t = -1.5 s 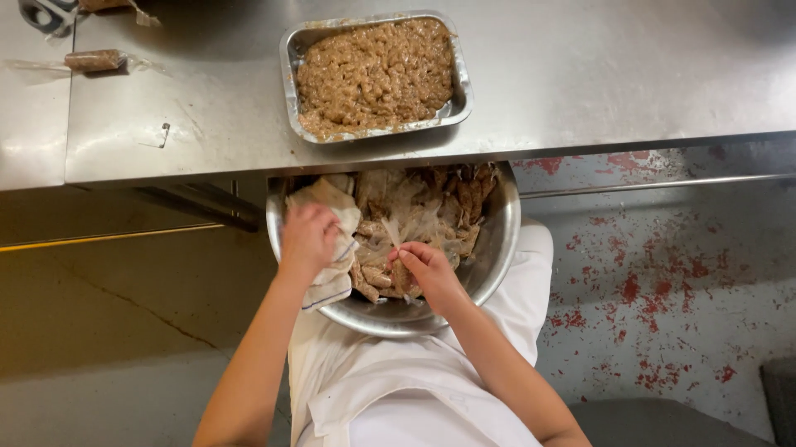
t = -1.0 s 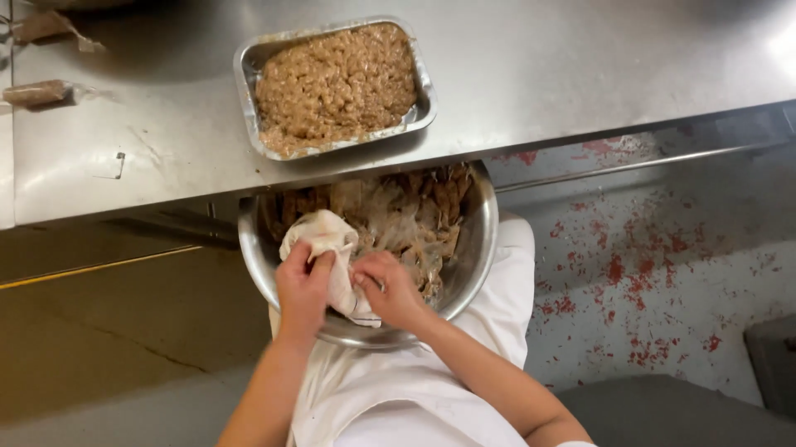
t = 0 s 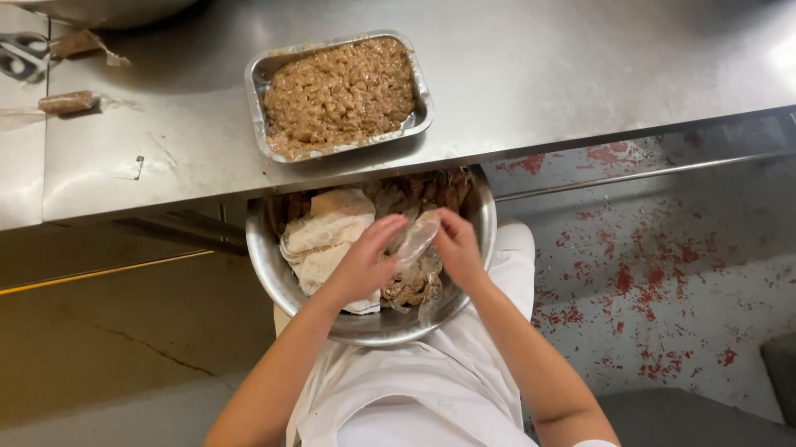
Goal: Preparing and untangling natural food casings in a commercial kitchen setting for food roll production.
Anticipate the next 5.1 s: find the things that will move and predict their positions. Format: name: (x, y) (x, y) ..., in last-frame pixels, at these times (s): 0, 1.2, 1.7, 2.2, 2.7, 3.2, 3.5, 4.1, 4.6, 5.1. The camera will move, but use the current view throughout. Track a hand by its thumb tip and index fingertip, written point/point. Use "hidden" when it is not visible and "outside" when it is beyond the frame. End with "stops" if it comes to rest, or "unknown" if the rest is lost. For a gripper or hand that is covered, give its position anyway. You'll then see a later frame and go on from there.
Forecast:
metal safety pin: (139, 166) (139, 166) (249, 204) (367, 245) (225, 148) (183, 143) stops
brown roll in clear casing: (417, 243) (376, 263) (381, 244) (385, 253) (403, 251) (389, 283) (397, 277) (490, 249) (397, 272) (398, 264)
left hand: (400, 267)/(408, 226) (253, 188)/(258, 197) (207, 196)/(204, 194) (368, 245)/(374, 246) (212, 152)/(209, 149) (367, 240)/(374, 242) (385, 270)/(397, 243) (370, 159)/(361, 154) (396, 254)/(411, 261) (393, 258)/(397, 245)
right hand: (429, 223)/(420, 224) (387, 270)/(383, 283) (390, 247)/(384, 252) (391, 237)/(385, 237) (404, 238)/(395, 250) (386, 266)/(374, 270) (388, 256)/(378, 265) (501, 259)/(490, 273) (394, 252)/(395, 254) (397, 264)/(401, 259)

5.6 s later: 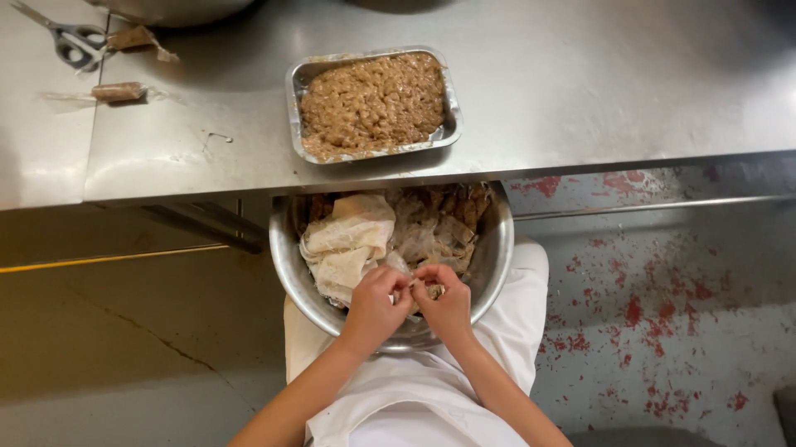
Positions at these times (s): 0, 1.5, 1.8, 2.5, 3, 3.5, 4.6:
white cloth: (347, 242) (369, 276) (378, 275) (370, 271) stops
brown roll in clear casing: hidden hidden hidden hidden (457, 268) (431, 306) (488, 260)
left hand: (408, 290)/(407, 288) (408, 277)/(407, 287) (366, 248)/(373, 235) (392, 238)/(396, 220) (464, 234)/(465, 240) (389, 202)/(399, 220) (347, 160)/(361, 104)
right hand: (418, 282)/(416, 272) (410, 289)/(414, 301) (421, 280)/(412, 294) (465, 240)/(468, 240) (471, 236)/(458, 228) (437, 289)/(431, 293) (493, 263)/(479, 276)

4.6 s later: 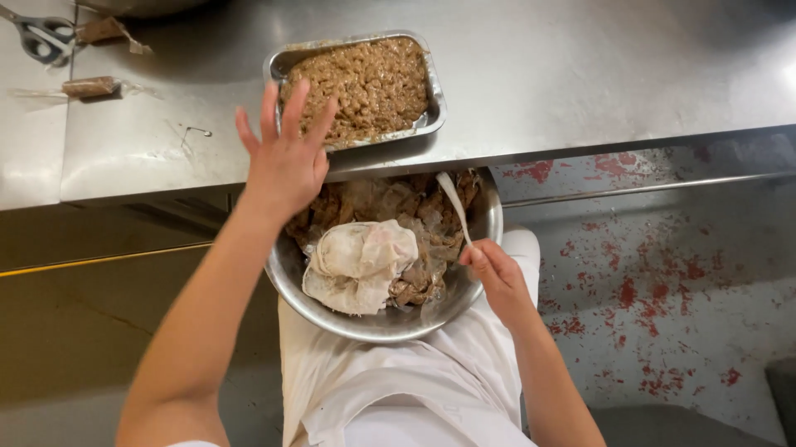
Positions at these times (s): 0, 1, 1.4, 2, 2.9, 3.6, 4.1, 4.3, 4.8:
brown roll in clear casing: (470, 248) (366, 270) (376, 255) (379, 258) (398, 253) (391, 268) (393, 269) (391, 270) (403, 270)
left hand: (321, 150)/(332, 91) (272, 159)/(273, 163) (226, 147)/(222, 146) (373, 241)/(377, 243) (390, 255)/(398, 247) (389, 270)/(386, 265) (384, 268)/(383, 266) (386, 272)/(387, 264) (391, 260)/(396, 255)
right hand: (475, 251)/(462, 265) (372, 262)/(372, 261) (393, 246)/(391, 243) (398, 235)/(393, 236) (404, 251)/(403, 249) (399, 262)/(400, 253) (396, 268)/(403, 233) (394, 264)/(400, 235) (398, 262)/(392, 270)

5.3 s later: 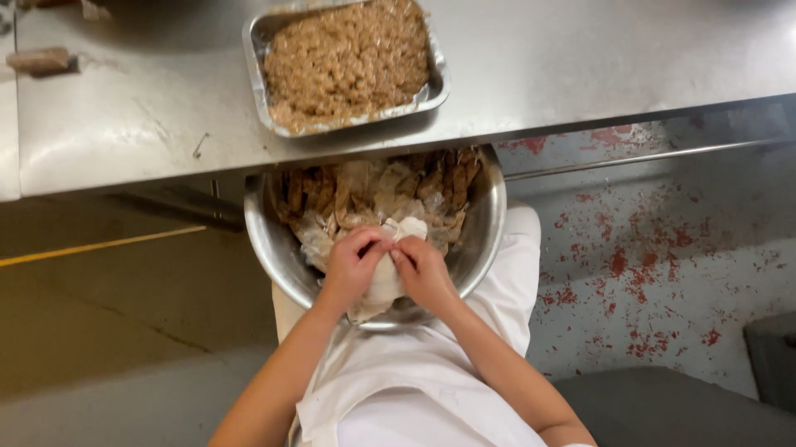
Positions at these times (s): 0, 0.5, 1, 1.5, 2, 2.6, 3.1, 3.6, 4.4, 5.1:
white cloth: (383, 267) (388, 243) (378, 239) (384, 236) (389, 259) (360, 223) stops
brown roll in clear casing: (393, 250) (402, 242) (413, 250) (425, 236) hidden hidden hidden hidden hidden hidden
brown roll in clear casing: hidden hidden hidden hidden hidden hidden (425, 235) (402, 270) (399, 253) (395, 253)
left hand: (393, 240)/(389, 243) (402, 252)/(394, 233) (353, 205)/(360, 213) (363, 217)/(364, 207) (384, 244)/(387, 237) (269, 110)/(277, 66) (426, 193)/(431, 201) (361, 173)/(369, 188) (191, 132)/(200, 139) (270, 161)/(254, 147)
right hand: (393, 251)/(392, 256) (398, 242)/(395, 247) (418, 241)/(408, 251) (429, 236)/(415, 241) (401, 270)/(388, 257) (432, 198)/(435, 205) (443, 206)/(424, 200) (410, 247)/(398, 257) (405, 255)/(401, 270) (395, 250)/(387, 261)

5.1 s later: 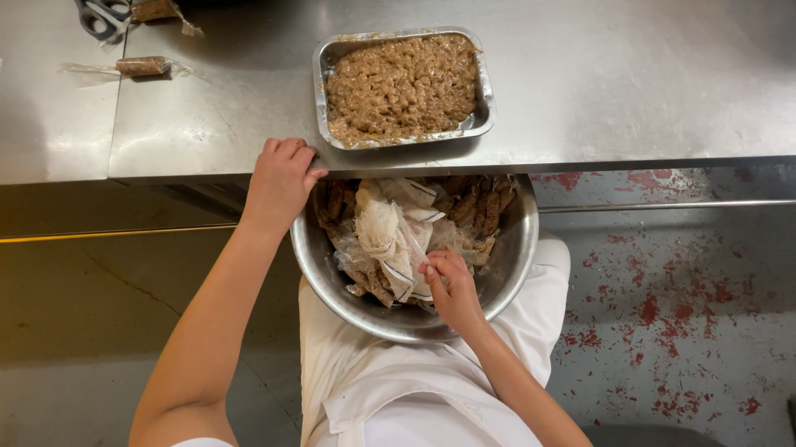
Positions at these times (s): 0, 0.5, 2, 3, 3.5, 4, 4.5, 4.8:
brown roll in clear casing: (429, 268) (420, 267) (438, 264) (437, 262) (437, 257) (429, 287) (429, 269) (426, 288)
left hand: (324, 170)/(312, 156) (348, 184)/(348, 184) (378, 256)/(375, 261) (430, 270)/(437, 271) (360, 189)/(354, 173) (418, 252)/(425, 262) (424, 263)/(427, 264) (421, 273)/(419, 270)
right hand: (429, 266)/(421, 275) (444, 251)/(438, 247) (436, 255)/(433, 256) (433, 253)/(429, 255) (434, 256)/(430, 261) (439, 263)/(438, 261) (433, 265)/(430, 259) (425, 271)/(430, 263)

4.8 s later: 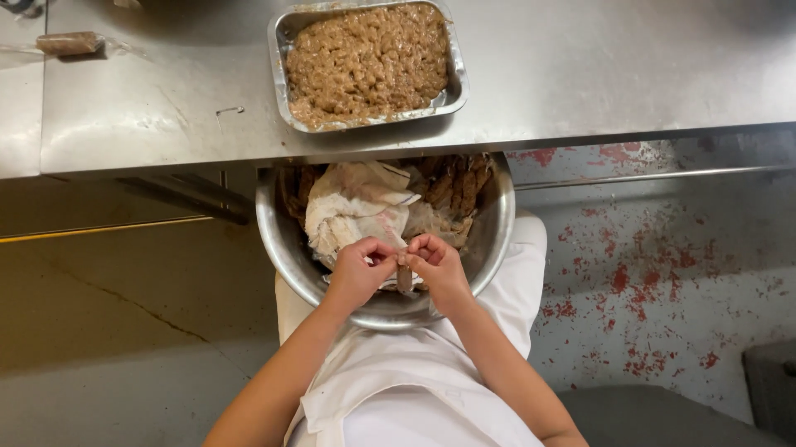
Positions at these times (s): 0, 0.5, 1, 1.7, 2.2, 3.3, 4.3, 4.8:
white cloth: (358, 212) (358, 212) (381, 232) (372, 234) (363, 222) stops
metal safety pin: (230, 110) (230, 110) (230, 110) (230, 110) (230, 110) (230, 110) (228, 135) (412, 235)
brown roll in clear casing: (404, 274) (420, 263) (423, 232) hidden hidden hidden hidden hidden
brown roll in clear casing: hidden hidden hidden hidden (463, 210) (404, 246) (431, 240) (426, 245)
left hand: (399, 260)/(397, 257) (412, 249)/(416, 247) (418, 229)/(416, 223) (357, 192)/(350, 151) (434, 271)/(435, 248) (337, 176)/(340, 182) (237, 168)/(225, 137) (402, 253)/(406, 257)
right hand: (403, 257)/(407, 249) (413, 253)/(407, 255) (419, 238)/(416, 240) (459, 208)/(453, 201) (468, 207)/(474, 211) (415, 256)/(406, 267) (431, 242)/(420, 243) (418, 242)/(413, 237)

